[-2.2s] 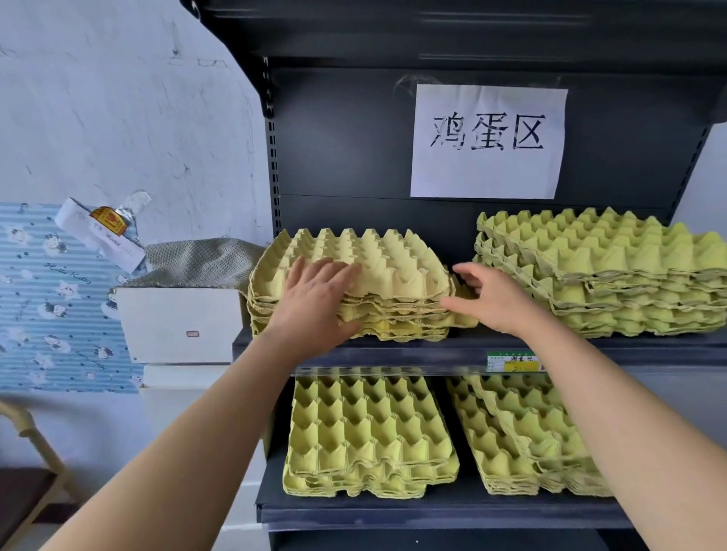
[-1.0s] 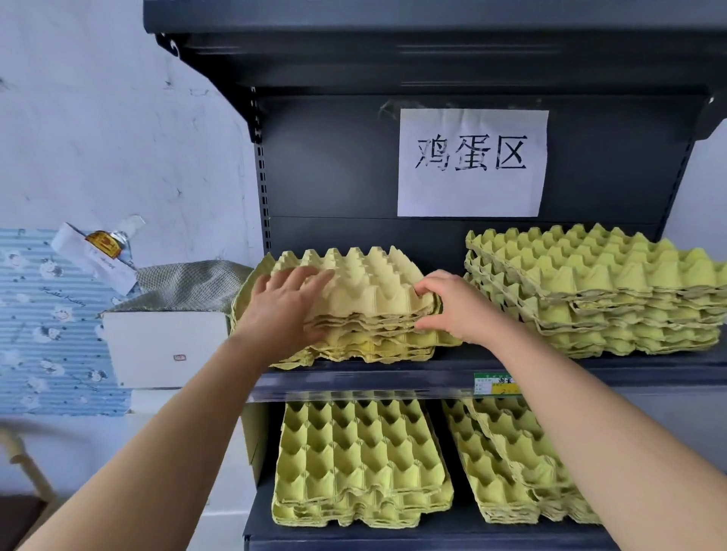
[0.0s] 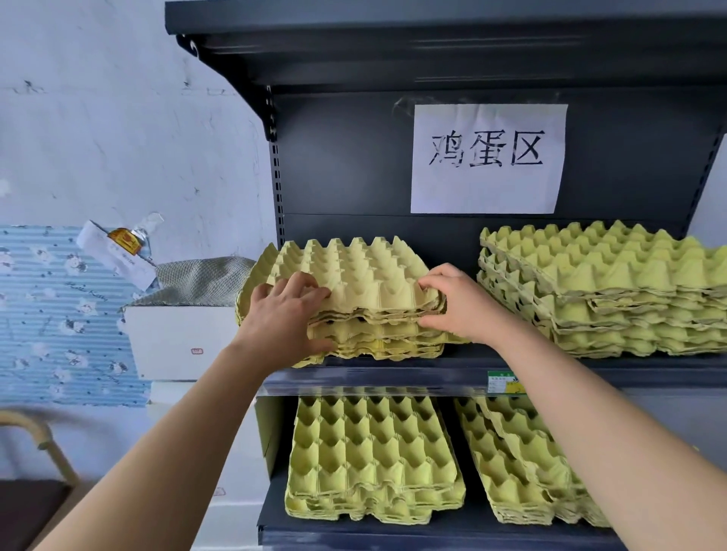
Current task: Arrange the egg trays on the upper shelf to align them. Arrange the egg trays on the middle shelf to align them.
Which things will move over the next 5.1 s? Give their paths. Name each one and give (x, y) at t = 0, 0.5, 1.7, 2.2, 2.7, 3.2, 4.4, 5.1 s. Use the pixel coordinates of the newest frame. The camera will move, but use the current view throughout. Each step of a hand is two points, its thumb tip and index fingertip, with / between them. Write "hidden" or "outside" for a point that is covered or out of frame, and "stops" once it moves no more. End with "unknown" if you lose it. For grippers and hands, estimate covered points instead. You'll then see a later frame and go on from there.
stack of pale yellow egg trays: (346, 290) (348, 292) (373, 295) (371, 271) (363, 262) (341, 271) (352, 296) (350, 299)
left hand: (337, 338)/(330, 287) (327, 331)/(330, 286) (366, 339)/(365, 289) (336, 315)/(351, 261) (322, 311)/(338, 261) (299, 325)/(313, 271) (317, 346)/(312, 280) (342, 318)/(335, 286)
right hand: (415, 321)/(414, 277) (410, 327)/(417, 283) (441, 338)/(448, 291) (438, 303)/(449, 259) (425, 301)/(439, 258) (406, 310)/(416, 264) (414, 339)/(419, 288) (427, 314)/(438, 275)

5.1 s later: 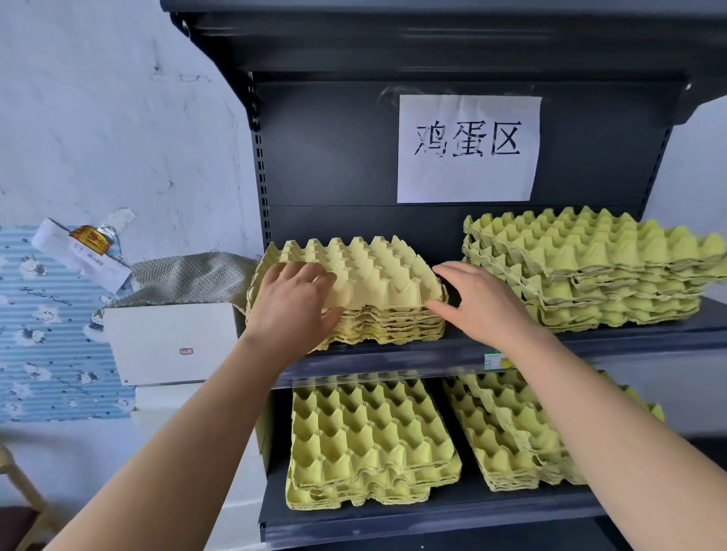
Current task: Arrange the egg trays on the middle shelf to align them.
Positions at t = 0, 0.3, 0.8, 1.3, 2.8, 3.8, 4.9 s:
stack of yellow-green egg trays: (591, 264) (591, 264) (607, 262) (594, 262) (587, 261) (557, 267) (546, 267)
left hand: (344, 306)/(333, 276) (440, 287)/(428, 267) (600, 284)/(582, 233) (566, 276)/(575, 246) (602, 275)/(613, 236) (568, 287)/(574, 244) (576, 306)/(532, 244)
right hand: (426, 298)/(432, 261) (511, 281)/(509, 255) (653, 278)/(651, 232) (657, 263)/(646, 226) (683, 272)/(678, 238) (651, 284)/(643, 240) (663, 290)/(679, 233)

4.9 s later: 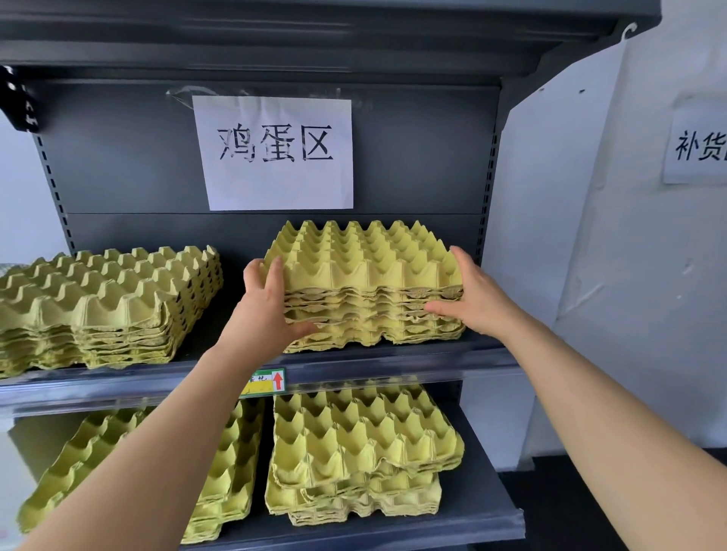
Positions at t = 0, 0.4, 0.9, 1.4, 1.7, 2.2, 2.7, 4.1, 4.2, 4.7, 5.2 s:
stack of yellow egg trays: (148, 471) (148, 471) (148, 471) (148, 471) (148, 471) (34, 475) (61, 471) (103, 465) (104, 464) (124, 465) (116, 451)
left hand: (320, 323)/(277, 255) (320, 315)/(299, 252) (301, 311)/(293, 262) (125, 462)/(128, 436) (62, 526)/(81, 486) (83, 525)/(93, 493) (94, 521)/(99, 495) (103, 535)/(104, 497) (104, 535)/(104, 498) (109, 550)/(115, 505) (87, 521)/(96, 479)
right hand: (422, 305)/(451, 242) (411, 305)/(420, 253) (399, 304)/(403, 265) (206, 417)/(218, 379) (158, 495)/(174, 459) (196, 498)/(203, 462) (210, 491)/(213, 462) (215, 502)/(220, 468) (210, 507)/(219, 469) (209, 522)/(226, 479) (197, 511)/(210, 469)

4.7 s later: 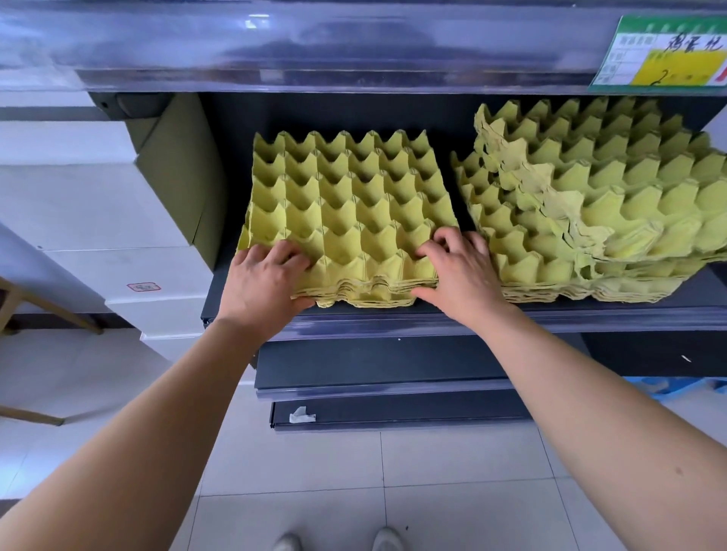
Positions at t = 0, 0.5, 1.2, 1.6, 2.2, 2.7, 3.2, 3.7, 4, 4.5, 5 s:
stack of yellow egg trays: (346, 216) (338, 194) (322, 218) (323, 221) stops
stack of yellow-green and beige egg trays: (602, 195) (602, 195) (602, 195) (602, 195) (602, 195) (602, 195) (602, 195) (601, 204) (598, 199) (579, 199) (577, 196)
left hand: (306, 310)/(298, 268) (278, 281)/(276, 237) (267, 303)/(270, 256) (279, 306)/(277, 262) (303, 285)/(284, 259) (325, 252)/(315, 229) (614, 257)/(604, 204) (637, 228)/(620, 232) (645, 238)/(627, 238) (598, 293)/(593, 236) (588, 284)/(606, 218)
right hand: (412, 293)/(422, 251) (406, 281)/(415, 237) (381, 295)/(383, 237) (389, 293)/(398, 220) (388, 287)/(397, 222) (427, 258)/(432, 214) (724, 271)/outside outside/(726, 194) outside outside outside

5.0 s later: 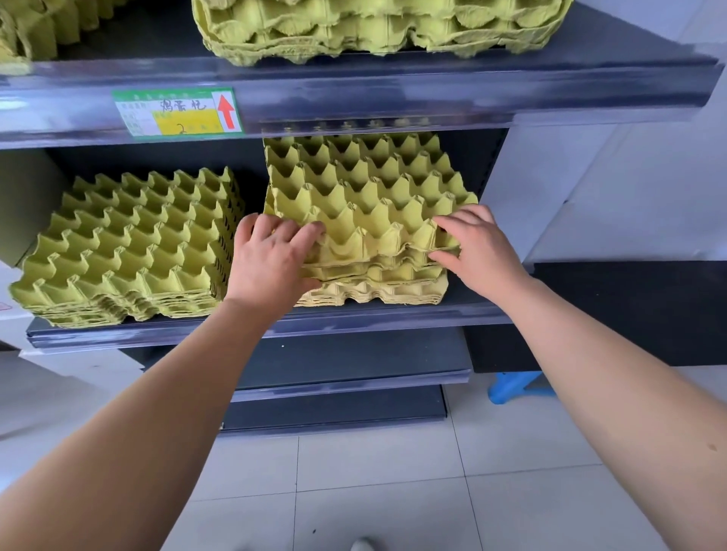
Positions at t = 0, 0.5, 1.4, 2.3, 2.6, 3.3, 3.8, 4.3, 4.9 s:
stack of yellow-green and beige egg trays: (363, 210) (358, 210) (365, 213) (355, 206) (358, 208) (333, 207) (341, 214) (346, 205) (359, 216)
left hand: (314, 288)/(311, 231) (298, 281)/(297, 231) (305, 283)/(309, 232) (276, 276)/(284, 203) (289, 286)/(294, 213) (257, 284)/(251, 210) (280, 291)/(263, 212) (279, 285)/(264, 237) (300, 289)/(283, 251)
right hand: (430, 253)/(436, 216) (417, 273)/(423, 233) (437, 275)/(429, 242) (418, 269)/(411, 235) (428, 275)/(420, 242) (397, 267)/(385, 234) (399, 270)/(401, 220) (412, 275)/(422, 241) (424, 281)/(434, 251)

